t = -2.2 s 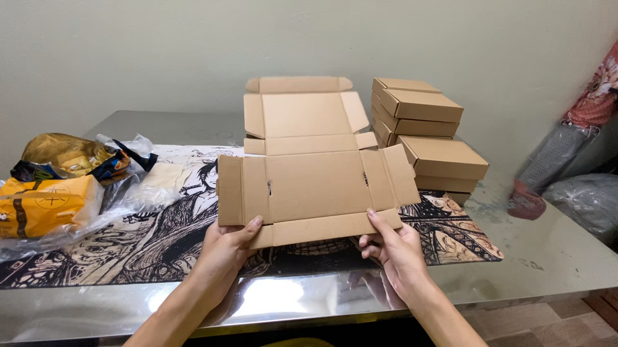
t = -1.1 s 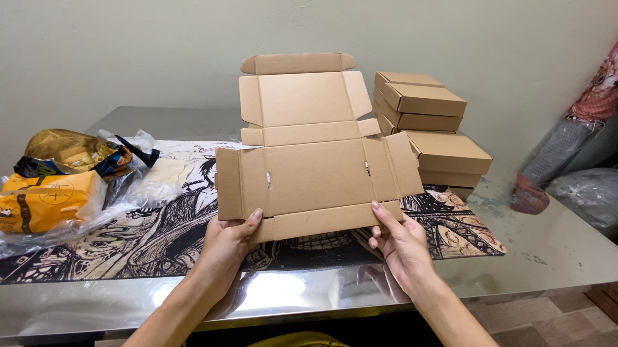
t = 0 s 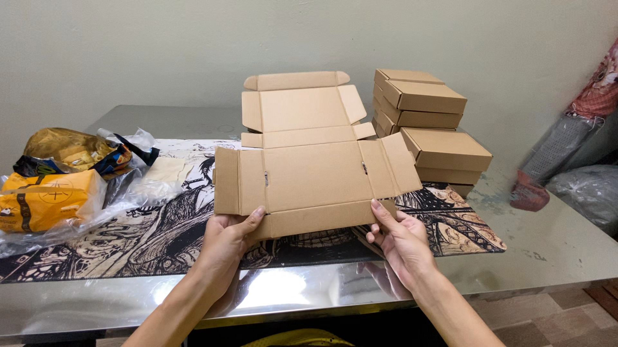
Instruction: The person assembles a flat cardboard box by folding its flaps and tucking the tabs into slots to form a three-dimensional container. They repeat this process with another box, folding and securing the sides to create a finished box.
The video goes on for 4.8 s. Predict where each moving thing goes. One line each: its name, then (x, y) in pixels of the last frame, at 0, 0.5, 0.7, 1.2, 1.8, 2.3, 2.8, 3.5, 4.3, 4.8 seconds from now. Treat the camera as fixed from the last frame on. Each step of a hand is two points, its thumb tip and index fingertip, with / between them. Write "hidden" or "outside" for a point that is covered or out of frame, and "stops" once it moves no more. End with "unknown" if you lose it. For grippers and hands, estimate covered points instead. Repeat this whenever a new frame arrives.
flat brown cardboard box blank: (311, 148) (308, 142) (308, 143) (308, 140) (306, 139) (315, 145) (317, 157) (323, 151) (315, 160) (320, 163)
left hand: (263, 216)/(264, 200) (261, 214)/(261, 202) (260, 214)/(259, 203) (259, 214)/(254, 197) (255, 212)/(251, 200) (263, 214)/(260, 200) (284, 228)/(280, 210) (297, 239)/(288, 227) (281, 221)/(287, 225) (273, 220)/(275, 205)
right hand: (373, 211)/(383, 212) (369, 210)/(372, 212) (368, 212)/(373, 214) (368, 212)/(370, 208) (365, 212)/(369, 224) (371, 207)/(365, 214) (376, 208)/(376, 214) (374, 208)/(376, 215) (372, 211)/(371, 210) (384, 209)/(389, 208)

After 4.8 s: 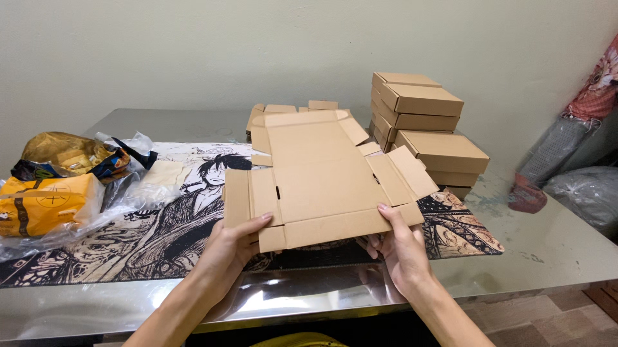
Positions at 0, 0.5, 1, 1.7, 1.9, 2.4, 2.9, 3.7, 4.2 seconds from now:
flat brown cardboard box blank: (317, 166) (323, 161) (330, 153) (315, 174) (313, 167) (301, 179) (275, 169) (253, 157) (252, 175)
left hand: (271, 224)/(273, 208) (261, 213)/(278, 223) (273, 217)/(285, 221) (297, 246)/(296, 242) (296, 248)/(292, 229) (242, 201)/(276, 221) (280, 226)/(280, 219) (276, 216)/(278, 209) (289, 225)/(291, 255)
right hand: (381, 211)/(386, 211) (372, 215)/(381, 224) (367, 218)/(376, 218) (367, 218)/(369, 220) (368, 218)/(370, 226) (371, 223)/(373, 221) (345, 233)/(338, 235) (342, 236)/(350, 253) (359, 218)/(348, 233)

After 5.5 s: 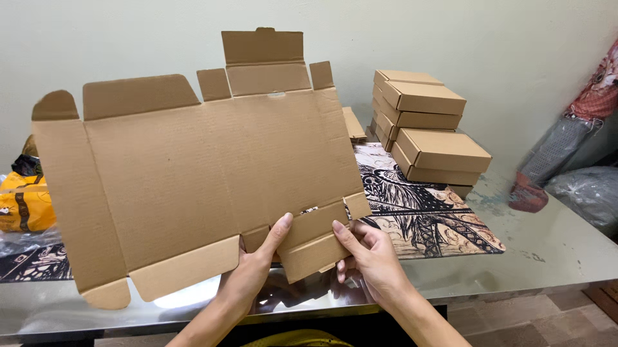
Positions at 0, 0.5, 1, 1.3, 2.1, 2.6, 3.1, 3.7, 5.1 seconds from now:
flat brown cardboard box blank: (224, 164) (225, 164) (231, 170) (248, 180) (312, 142) (319, 158) (319, 158) (326, 165) (324, 170)
left hand: (286, 222)/(270, 209) (294, 218)/(274, 213) (295, 219)/(286, 226) (289, 223)/(310, 229) (277, 238)/(266, 231) (274, 230)/(276, 223) (305, 248)/(289, 244) (308, 255)/(299, 250) (312, 258)/(303, 246)
right hand: (335, 230)/(336, 240) (338, 230)/(334, 238) (328, 240)/(327, 244) (341, 231)/(337, 229) (390, 195)/(410, 203) (378, 202)/(386, 211) (379, 201)/(385, 214) (368, 207)/(368, 212) (357, 216)/(363, 225)

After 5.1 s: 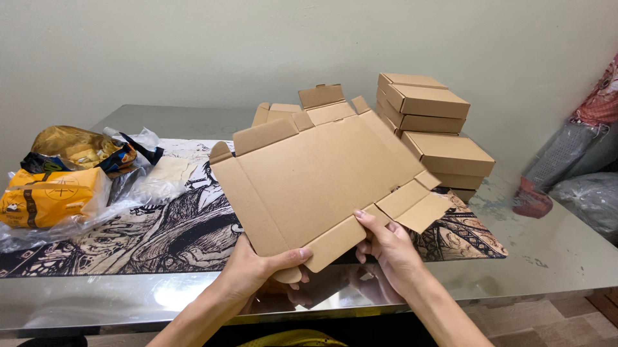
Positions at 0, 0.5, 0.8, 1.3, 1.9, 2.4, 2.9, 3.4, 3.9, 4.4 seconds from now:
flat brown cardboard box blank: (326, 171) (325, 175) (327, 176) (328, 170) (318, 171) (308, 158) (303, 149) (290, 141) (288, 157) (303, 144)
left hand: (313, 257)/(304, 245) (313, 258)/(305, 236) (315, 260)/(311, 243) (314, 257)/(310, 274) (301, 238)/(299, 234) (288, 225)/(295, 236) (286, 220)/(295, 236) (268, 217)/(273, 211) (262, 217)/(272, 210) (251, 205)/(264, 216)
right hand: (358, 217)/(364, 225) (345, 224)/(341, 237) (347, 224)/(345, 239) (350, 225)/(348, 229) (340, 235)/(337, 240) (338, 237)/(332, 244) (331, 239)/(327, 247) (342, 226)/(332, 231) (334, 232)/(331, 239) (359, 217)/(358, 227)

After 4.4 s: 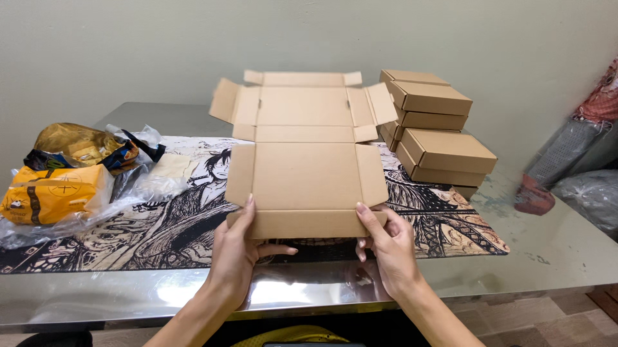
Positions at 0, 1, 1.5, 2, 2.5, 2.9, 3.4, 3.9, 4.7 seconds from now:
flat brown cardboard box blank: (304, 141) (316, 140) (313, 140) (312, 162) (311, 173) (310, 169) (289, 166) (289, 172) (282, 169)
left hand: (253, 201)/(266, 213) (300, 239)/(300, 216) (301, 234)/(302, 225) (287, 224)/(289, 228) (281, 217)/(299, 233) (276, 215)/(309, 231) (300, 234)/(306, 245) (301, 235)/(305, 243) (306, 238)/(302, 242)
right hand: (360, 214)/(360, 224) (387, 200)/(389, 218) (385, 200)/(393, 221) (356, 216)/(357, 225) (365, 213)/(368, 217) (360, 218)/(364, 220) (352, 219)/(351, 229) (352, 219)/(352, 226) (345, 228)/(342, 231)

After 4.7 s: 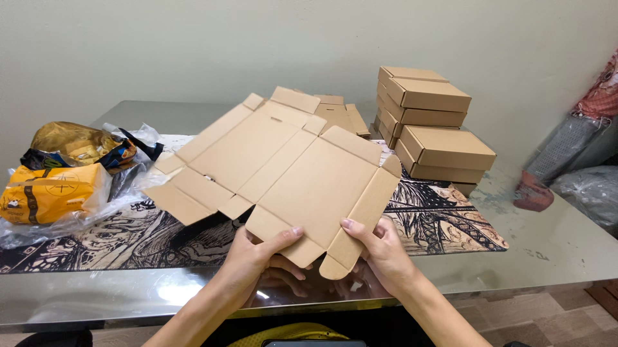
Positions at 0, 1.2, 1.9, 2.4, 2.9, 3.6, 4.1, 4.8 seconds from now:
flat brown cardboard box blank: (281, 167) (254, 160) (284, 159) (326, 150) (327, 167) (336, 170) (331, 168) (331, 167)
left hand: (305, 236)/(302, 240) (288, 220)/(294, 228) (303, 233)/(307, 240) (194, 191)/(240, 183) (255, 209)/(248, 201) (251, 206)/(263, 206) (285, 237)/(284, 223) (293, 236)/(281, 218)
right hand: (344, 226)/(341, 229) (349, 213)/(343, 227) (366, 207)/(367, 213) (405, 202)/(402, 216) (389, 205)/(390, 210) (383, 204)/(387, 218) (387, 201)/(405, 228) (364, 209)/(372, 222)

